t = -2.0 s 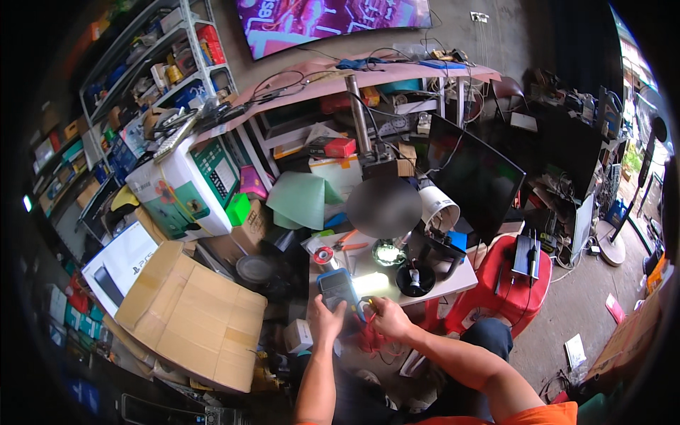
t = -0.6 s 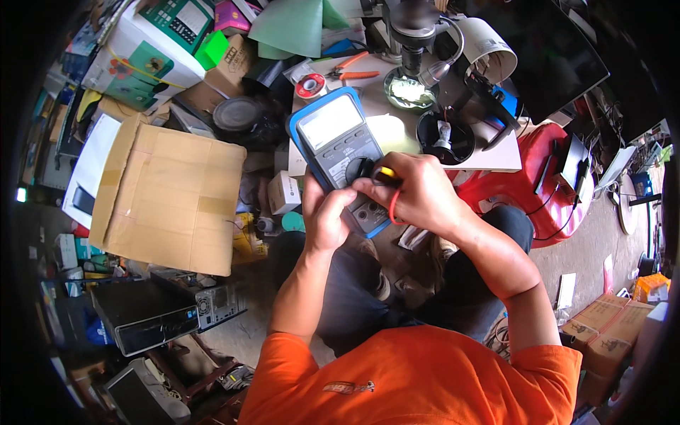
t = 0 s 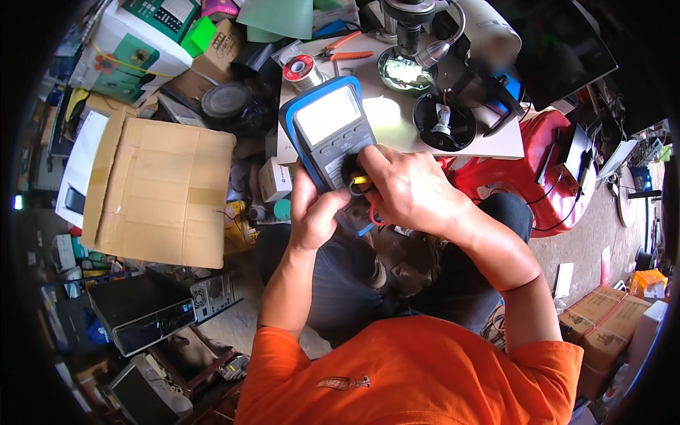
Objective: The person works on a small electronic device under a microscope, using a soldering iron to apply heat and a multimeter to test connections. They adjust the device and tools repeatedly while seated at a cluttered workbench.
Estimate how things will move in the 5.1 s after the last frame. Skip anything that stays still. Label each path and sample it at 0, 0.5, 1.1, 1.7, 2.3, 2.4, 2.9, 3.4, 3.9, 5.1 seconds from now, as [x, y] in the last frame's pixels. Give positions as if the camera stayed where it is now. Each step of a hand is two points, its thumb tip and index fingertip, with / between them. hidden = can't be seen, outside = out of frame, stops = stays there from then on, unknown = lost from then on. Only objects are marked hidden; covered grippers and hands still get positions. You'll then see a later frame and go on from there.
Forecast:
blue and grey digital multimeter: [336, 155] [313, 162] [248, 94] hidden [526, 379] [582, 265] [370, 330] [480, 277] [586, 240] [648, 187]
red and black test leads: [372, 204] [380, 224] [373, 268] [504, 340] [559, 408] [496, 403] [396, 308] [412, 288] [559, 243] [610, 311]
left hand: [340, 193]/[330, 143] [295, 203]/[285, 150] [192, 253]/[226, 160] unknown
right hand: [372, 188]/[380, 167] [339, 214]/[331, 183] [380, 290]/[371, 252] [447, 378]/[481, 298] [557, 421]/[547, 401] outside/[460, 412] [443, 315]/[456, 308] [405, 319]/[409, 312] [528, 310]/[532, 297] [605, 323]/[613, 315]

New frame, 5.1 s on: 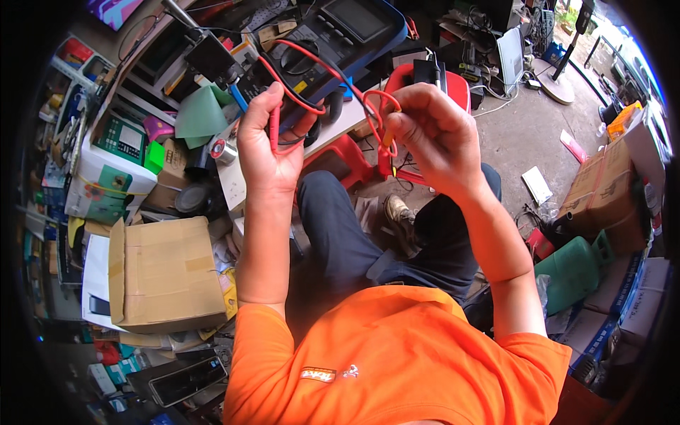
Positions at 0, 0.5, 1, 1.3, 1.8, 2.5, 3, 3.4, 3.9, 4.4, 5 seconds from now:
blue and grey digital multimeter: [319, 53] [336, 63] [342, 61] [327, 27] outside outside outside [419, 7] [416, 16] [409, 21] [403, 18]
red and black test leads: [374, 112] [399, 74] [398, 60] [386, 87] [377, 59] [407, 67] [420, 58] [412, 71] [414, 53] [416, 53] [437, 75]
left hand: [270, 88]/[281, 85] [292, 94]/[303, 89] [302, 93]/[306, 82] [279, 62]/[289, 60] outside [327, 7]/[331, 3] [368, 14]/[366, 8] [382, 26]/[376, 14] [396, 37]/[391, 30] [399, 43]/[377, 26] [387, 38]/[367, 25]
right hand: [390, 120]/[392, 111] [425, 61]/[414, 46] [467, 50]/[451, 27] [468, 147]/[467, 140] [477, 146]/[472, 138] [507, 79]/[492, 65] [462, 74]/[443, 54] [430, 90]/[441, 61] [420, 97]/[417, 63] [439, 92]/[431, 74] [494, 102]/[496, 81]

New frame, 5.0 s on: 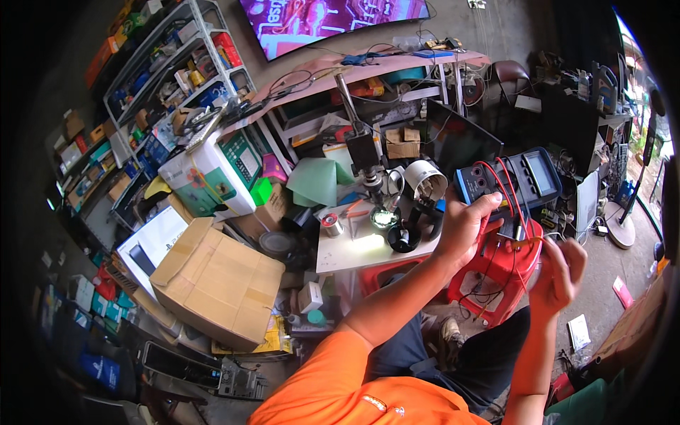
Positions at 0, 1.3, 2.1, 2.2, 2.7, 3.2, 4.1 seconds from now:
blue and grey digital multimeter: [508, 183] [519, 152] [497, 294] [500, 293] [567, 249] [594, 325] [610, 334]
red and black test leads: [517, 232] [503, 192] [496, 246] [516, 260] [561, 268] [582, 329] [599, 339]
left hand: [495, 197]/[484, 181] [493, 162]/[489, 153] [469, 264]/[496, 221] [475, 280]/[498, 235] [537, 234]/[550, 240] [576, 320]/[582, 323] [595, 330]/[599, 338]
right hand: [548, 255]/[552, 241] [495, 230]/[498, 209] [535, 250]/[532, 259] [537, 254]/[540, 261] [554, 291]/[547, 296] [591, 343]/[587, 322] [596, 359]/[590, 354]

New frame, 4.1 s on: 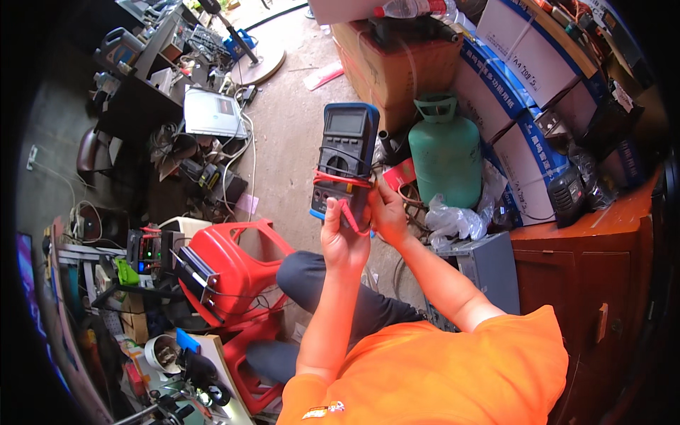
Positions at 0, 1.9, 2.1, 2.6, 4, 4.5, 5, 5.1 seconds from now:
left hand: [324, 203]/[340, 189] [295, 318]/[296, 315] [292, 331]/[292, 327] [270, 383]/[262, 378] [210, 413]/[208, 413] outside [235, 419]/[223, 417] [234, 408]/[215, 407]
right hand: [373, 190]/[363, 192] outside outside [342, 19]/[342, 18] [290, 420]/[286, 414] [263, 412]/[256, 408] [279, 418]/[273, 408] [276, 417]/[271, 407]

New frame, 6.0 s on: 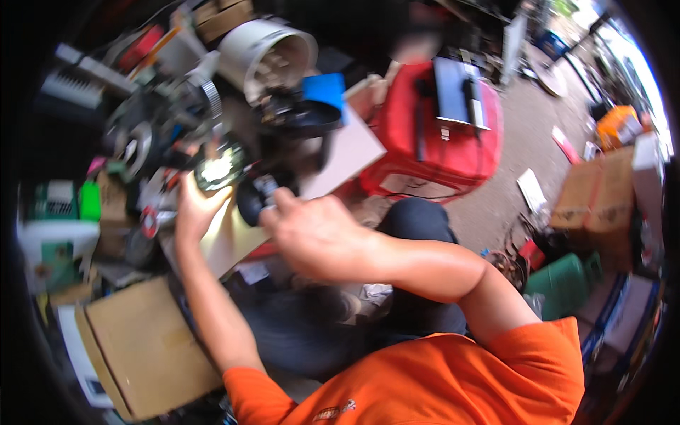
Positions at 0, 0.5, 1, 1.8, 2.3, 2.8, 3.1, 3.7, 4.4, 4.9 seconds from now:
black device half with circuit board: [219, 166] [230, 168] [251, 178] [243, 182] [243, 182] [243, 182] [243, 182] [243, 182] [228, 172] [232, 169]
black device shell with white connector: [263, 197] [270, 196] [286, 194] [273, 199] stops
slim metal tweezers: hidden hidden hidden hidden hidden [266, 358] [227, 372] [294, 172] [262, 130] [268, 122]
silver gooseneck lamp: [217, 138] [217, 138] [217, 138] [217, 138] [217, 138] [217, 138] [217, 138] [217, 138] [227, 130] [227, 124]
left hand: [229, 187]/[200, 150] [243, 187]/[208, 157] [262, 205]/[217, 174] [263, 312]/[248, 302] [275, 342]/[273, 345] [279, 360]/[283, 359] [252, 378]/[255, 373] [247, 241]/[207, 209] [242, 193]/[196, 160] [243, 190]/[200, 161]
right hand: [293, 236]/[286, 220] [302, 220]/[309, 205] [338, 203]/[339, 189] [355, 122]/[365, 112] [320, 167]/[325, 164] [292, 220]/[300, 217] [270, 315]/[242, 317] [245, 159]/[229, 149] [249, 111]/[224, 107] [250, 106]/[228, 102]

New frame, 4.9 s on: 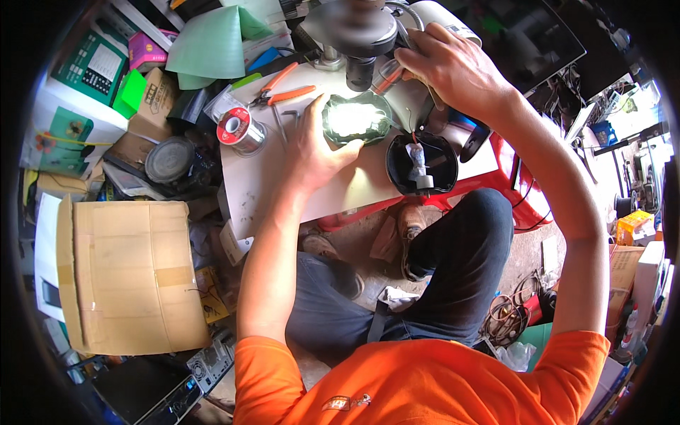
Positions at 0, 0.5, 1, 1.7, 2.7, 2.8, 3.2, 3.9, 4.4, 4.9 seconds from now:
slim metal tweezers: [435, 96] [484, 61] hidden hidden hidden hidden hidden hidden hidden hidden
silver gooseneck lamp: [388, 74] [384, 80] [383, 76] [386, 45] [392, 42] [389, 46] [398, 27] [376, 17] [379, 33] [403, 64]
left hand: [356, 145]/[324, 93] [368, 124]/[338, 75] [377, 100]/[361, 65] [352, 86]/[366, 64] [300, 14]/[311, 14] [303, 11]/[316, 12] [294, 19]/[312, 15] [297, 16]/[318, 11] [306, 15]/[330, 11] [296, 19]/[329, 14]
right hand: [421, 72]/[406, 56] [467, 42]/[466, 26] [405, 37]/[405, 31] outside [405, 3]/[411, 7] outside/[405, 5] outside outside outside [402, 28]/[397, 32]

